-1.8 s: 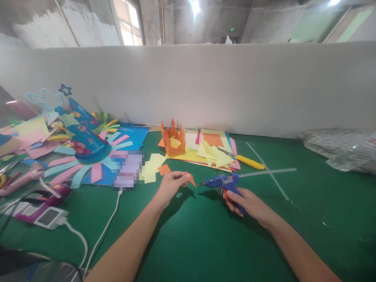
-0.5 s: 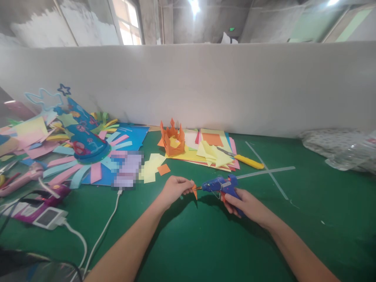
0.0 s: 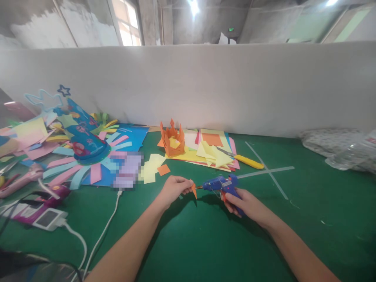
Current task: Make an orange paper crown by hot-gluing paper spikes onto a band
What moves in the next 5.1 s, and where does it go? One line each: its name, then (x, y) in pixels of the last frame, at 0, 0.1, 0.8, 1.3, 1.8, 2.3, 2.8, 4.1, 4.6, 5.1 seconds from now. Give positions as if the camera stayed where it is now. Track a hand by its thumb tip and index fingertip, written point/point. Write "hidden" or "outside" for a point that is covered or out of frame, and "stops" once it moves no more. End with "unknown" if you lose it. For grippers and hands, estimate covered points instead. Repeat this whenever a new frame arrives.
blue hot glue gun: (224, 185) (230, 181) (286, 162) (278, 162) (261, 150) (274, 150) (270, 147) (262, 175) stops
small orange paper spike: (194, 190) (192, 188) (186, 176) (187, 174) (187, 175) (188, 176) (187, 176) (188, 177) (181, 171) (184, 173)
loose translucent glue stick: (267, 170) (267, 170) (267, 170) (267, 170) (267, 170) (267, 170) (267, 170) (271, 139) hidden hidden
left hand: (194, 181)/(192, 190) (193, 179)/(191, 188) (185, 169)/(186, 174) (185, 169)/(186, 172) (187, 171)/(188, 174) (187, 171)/(187, 175) (185, 170)/(186, 174) (187, 171)/(187, 175) (181, 168)/(182, 171) (182, 170)/(180, 169)
right hand: (223, 193)/(227, 203) (229, 188)/(229, 198) (279, 168)/(281, 179) (276, 164)/(278, 173) (260, 154)/(261, 162) (275, 154)/(278, 161) (270, 151)/(270, 158) (266, 138)/(264, 137) (188, 149)/(186, 148) (183, 168)/(182, 171)

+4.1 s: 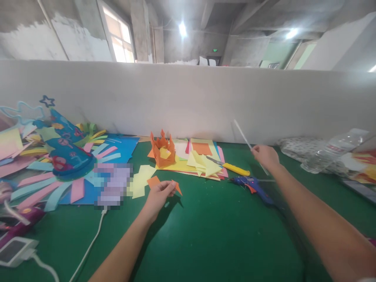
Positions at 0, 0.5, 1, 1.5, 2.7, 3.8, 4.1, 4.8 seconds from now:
small orange paper spike: (178, 188) (171, 182) (174, 184) (169, 167) (176, 156) (174, 166) stops
orange paper crown: (163, 152) (163, 152) (163, 152) (163, 152) (167, 161) stops
left hand: (177, 182)/(177, 186) (171, 179)/(172, 183) (172, 181)/(170, 180) (164, 176)/(164, 174) (165, 170)/(164, 171) (169, 171)/(169, 172) (168, 171)/(169, 175) (168, 171)/(167, 177)
right hand: (249, 146)/(248, 146) (178, 159)/(175, 158) (173, 179)/(172, 182) (168, 163)/(168, 164) (173, 150)/(174, 152) (174, 160)/(174, 165) stops

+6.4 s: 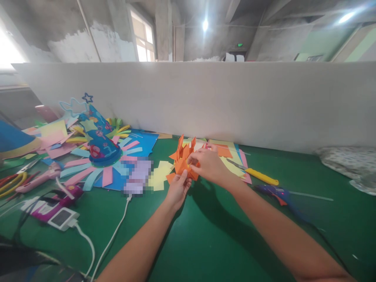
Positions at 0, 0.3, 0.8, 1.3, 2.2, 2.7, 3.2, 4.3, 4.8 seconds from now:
orange paper crown: (186, 161) (186, 161) (186, 159) (186, 159) (191, 149) (185, 148) (187, 150) (189, 146) (180, 159)
left hand: (187, 169)/(187, 174) (188, 170)/(187, 173) (188, 170)/(188, 175) (188, 170)/(187, 175) (187, 171)/(187, 172) (185, 173)/(180, 170) (188, 175)/(184, 172) (188, 176)/(184, 174) (187, 171)/(184, 165)
right hand: (194, 163)/(191, 166) (194, 163)/(192, 165) (195, 169)/(189, 163) (196, 170)/(188, 163) (196, 155)/(188, 147) (185, 160)/(176, 151) (232, 163)/(228, 164) (191, 157)/(190, 154) (187, 166)/(184, 164)

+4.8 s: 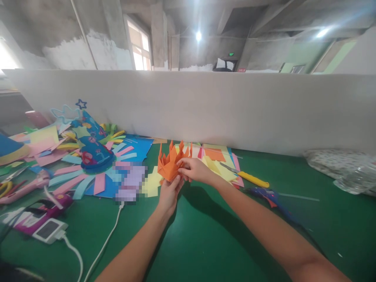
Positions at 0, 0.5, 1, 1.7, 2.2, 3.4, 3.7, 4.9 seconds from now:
orange paper crown: (173, 164) (175, 165) (176, 166) (179, 166) (179, 166) (183, 168) (184, 169) (186, 170)
left hand: (180, 175)/(177, 170) (179, 177)/(177, 174) (180, 177)/(178, 174) (179, 177)/(179, 176) (180, 178)/(181, 178) (172, 175)/(170, 180) (174, 175)/(170, 182) (178, 177)/(179, 180)
right hand: (180, 171)/(177, 169) (180, 174)/(178, 172) (183, 168)/(186, 177) (184, 172)/(185, 173) (185, 172)/(183, 171) (193, 177)/(190, 175) (195, 177)/(190, 175) (195, 180)/(193, 177)

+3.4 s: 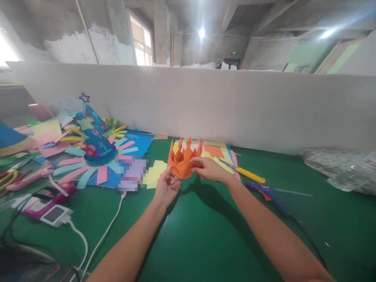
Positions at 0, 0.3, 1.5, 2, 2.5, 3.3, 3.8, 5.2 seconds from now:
orange paper crown: (184, 161) (184, 162) (186, 163) (187, 163) (187, 158) (182, 149) stops
pale yellow paper square: (211, 160) (211, 160) (211, 160) (211, 160) (211, 160) (211, 160) (212, 158) (198, 199)
left hand: (173, 167)/(171, 172) (175, 167)/(171, 174) (179, 169)/(180, 173) (178, 169)/(177, 174) (176, 167)/(176, 170) (196, 187)/(192, 182) (204, 196)/(199, 196) (195, 187)/(192, 187)
right hand: (193, 170)/(190, 168) (195, 170)/(190, 168) (195, 173)/(193, 170) (196, 173)/(194, 170) (194, 168)/(191, 164) (209, 160)/(207, 154) (220, 163)/(218, 156) (207, 203)/(196, 196)

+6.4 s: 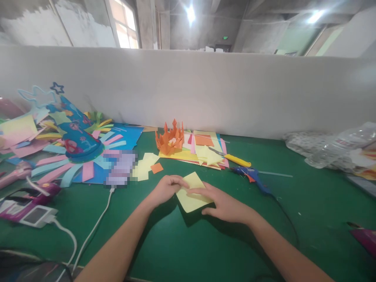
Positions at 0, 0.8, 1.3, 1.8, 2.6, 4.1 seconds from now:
pale yellow paper square: (193, 193) (189, 197) (192, 195) (190, 195) (196, 207) (146, 228)
left hand: (182, 187)/(189, 189) (149, 160)/(149, 152) (182, 180)/(188, 167) (190, 188)/(193, 190) (201, 203)/(195, 205) (135, 220)/(175, 190)
right hand: (205, 210)/(190, 193) (199, 207)/(193, 204) (197, 203)/(192, 201) (197, 200)/(195, 202) (190, 165)/(185, 167) (211, 180)/(201, 174)

